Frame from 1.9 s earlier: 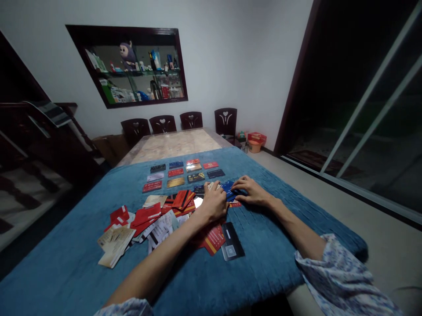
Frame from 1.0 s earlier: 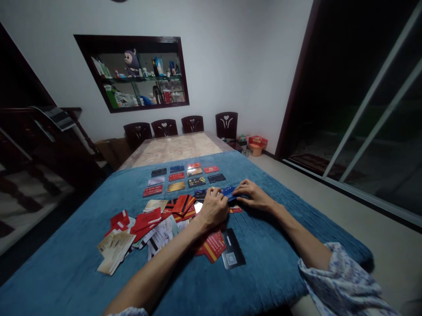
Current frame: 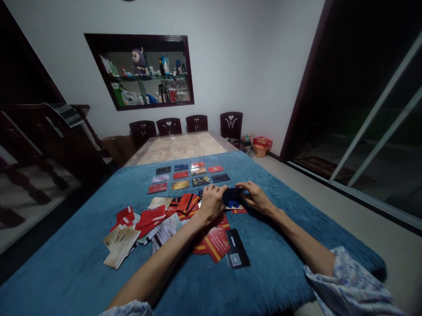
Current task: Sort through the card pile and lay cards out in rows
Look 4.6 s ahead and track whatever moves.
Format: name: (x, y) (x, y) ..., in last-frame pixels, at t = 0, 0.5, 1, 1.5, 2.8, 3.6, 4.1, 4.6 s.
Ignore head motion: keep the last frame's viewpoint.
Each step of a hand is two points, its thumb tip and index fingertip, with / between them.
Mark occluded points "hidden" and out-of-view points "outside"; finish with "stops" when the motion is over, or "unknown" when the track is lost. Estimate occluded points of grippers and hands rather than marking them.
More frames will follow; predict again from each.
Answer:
blue card with pale lettering: (232, 194) (231, 192) (228, 191) (227, 194) (203, 187) (189, 181) (185, 175) (183, 168)
left hand: (219, 198)/(227, 189) (218, 199)/(225, 186) (220, 200)/(222, 187) (220, 202)/(222, 192) (196, 196)/(197, 188) (182, 188)/(185, 183) (180, 181)/(182, 178) (177, 174)/(179, 171)
right hand: (241, 194)/(234, 188) (240, 197)/(232, 186) (237, 198)/(231, 186) (236, 200)/(230, 187) (213, 192)/(206, 183) (199, 185)/(194, 178) (194, 180)/(191, 174) (190, 173)/(188, 169)

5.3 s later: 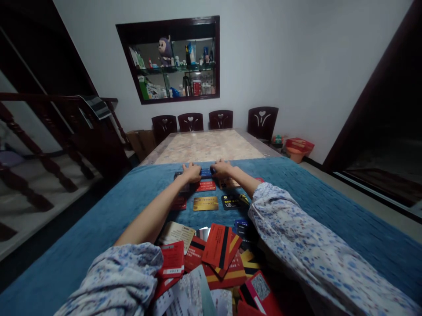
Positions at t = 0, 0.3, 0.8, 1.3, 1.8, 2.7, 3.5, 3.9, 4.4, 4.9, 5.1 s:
red card with black and yellow stripes: (221, 248) (221, 248) (221, 248) (221, 248) (221, 248) (221, 248) (220, 248) (218, 248) (216, 253) (223, 258) (225, 256)
left hand: (199, 177)/(201, 175) (198, 178)/(201, 176) (198, 178)/(202, 174) (196, 178)/(201, 171) (199, 189)/(204, 182) (213, 239)/(219, 234) (214, 270)/(220, 254) (215, 271)/(224, 259) (206, 259)/(216, 245) (202, 252)/(212, 247) (202, 250)/(211, 246)
right hand: (213, 177)/(211, 172) (213, 178)/(211, 174) (215, 177)/(212, 174) (215, 175)/(209, 168) (219, 182)/(213, 177) (227, 224)/(217, 218) (236, 251)/(221, 236) (234, 248)/(220, 239) (227, 237)/(223, 238) (236, 239)/(231, 238) (240, 241)/(232, 237)

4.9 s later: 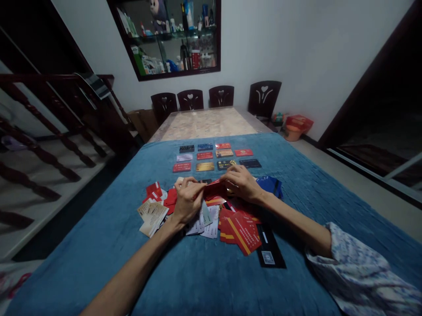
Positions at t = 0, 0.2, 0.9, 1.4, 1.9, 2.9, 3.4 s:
red card with black and yellow stripes: (214, 189) (215, 188) (213, 185) (213, 184) (210, 185) (206, 171) (204, 163)
left hand: (202, 188)/(208, 186) (202, 187)/(208, 186) (199, 192)/(207, 180) (201, 191)/(207, 177) (203, 194)/(205, 178) (199, 180)/(203, 170) (198, 171)/(201, 166)
right hand: (223, 180)/(220, 182) (225, 182)/(221, 182) (223, 187)/(215, 178) (222, 186)/(214, 174) (221, 191)/(216, 177) (216, 179)/(213, 170) (213, 171)/(211, 164)

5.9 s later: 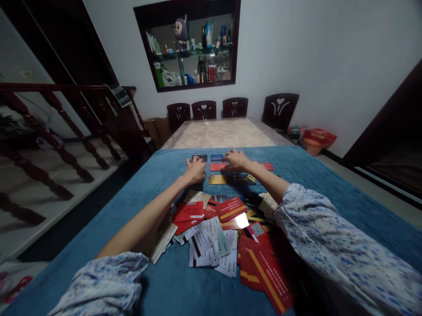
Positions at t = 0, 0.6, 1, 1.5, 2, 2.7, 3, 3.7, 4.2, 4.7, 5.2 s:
left hand: (203, 174)/(207, 170) (192, 191)/(198, 186) (182, 204)/(189, 199) (185, 218)/(189, 212) (186, 222)/(191, 218) (184, 222)/(185, 224) (185, 223)/(186, 224) (175, 216)/(190, 208) (178, 213)/(190, 202) (179, 210)/(187, 197) (184, 215)/(189, 196)
right hand: (224, 168)/(222, 164) (218, 173)/(218, 176) (206, 195)/(204, 195) (198, 223)/(197, 213) (201, 220)/(198, 217) (198, 214)/(201, 219) (200, 219)/(201, 221) (204, 208)/(195, 206) (202, 205)/(195, 198) (205, 208)/(195, 194) (205, 210)/(198, 193)

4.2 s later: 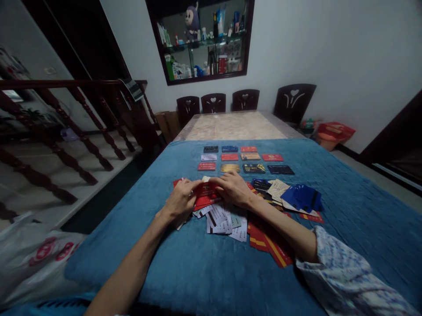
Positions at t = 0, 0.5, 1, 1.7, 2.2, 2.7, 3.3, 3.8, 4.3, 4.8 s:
red card with gold emblem: (206, 189) (208, 187) (207, 186) (215, 183) (235, 174) (256, 167) (270, 159) (274, 157) stops
left hand: (195, 193)/(204, 184) (195, 191)/(202, 180) (199, 195)/(204, 179) (207, 191)/(211, 179) (226, 183)/(230, 173) (247, 174)/(248, 166) (260, 168)/(261, 161) (264, 162)/(264, 157) (264, 158)/(264, 155) (263, 158)/(263, 158)
right hand: (216, 187)/(209, 181) (218, 190)/(209, 178) (218, 191)/(211, 177) (225, 188)/(220, 176) (245, 181)/(240, 170) (264, 174)/(260, 165) (277, 168)/(274, 161) (281, 162)/(278, 157) (280, 160)/(276, 155) (279, 159)/(275, 156)

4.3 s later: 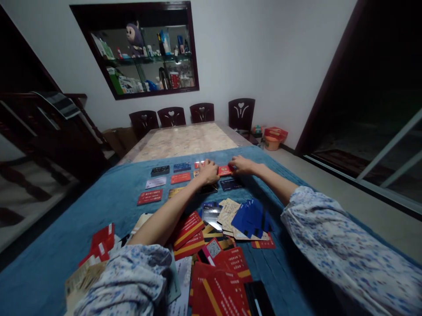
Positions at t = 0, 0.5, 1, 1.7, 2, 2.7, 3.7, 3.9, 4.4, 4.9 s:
blue card with pale lettering: (251, 219) (251, 219) (251, 219) (251, 219) (251, 219) (251, 219) (250, 217) (257, 219) (261, 218) (263, 221)
left hand: (218, 176)/(218, 172) (217, 176)/(218, 174) (217, 177)/(218, 174) (218, 177)/(219, 173) (217, 178)/(219, 176) (215, 189)/(219, 183) (236, 227)/(244, 217) (250, 232)/(252, 223) (262, 236)/(252, 228) (263, 237)/(252, 230)
right hand: (233, 175)/(230, 169) (233, 174)/(230, 170) (234, 173)/(230, 171) (232, 171)/(229, 167) (236, 174)/(232, 169) (245, 186)/(243, 188) (269, 217)/(246, 205) (272, 218)/(247, 203) (270, 220)/(254, 210) (273, 226)/(258, 215)

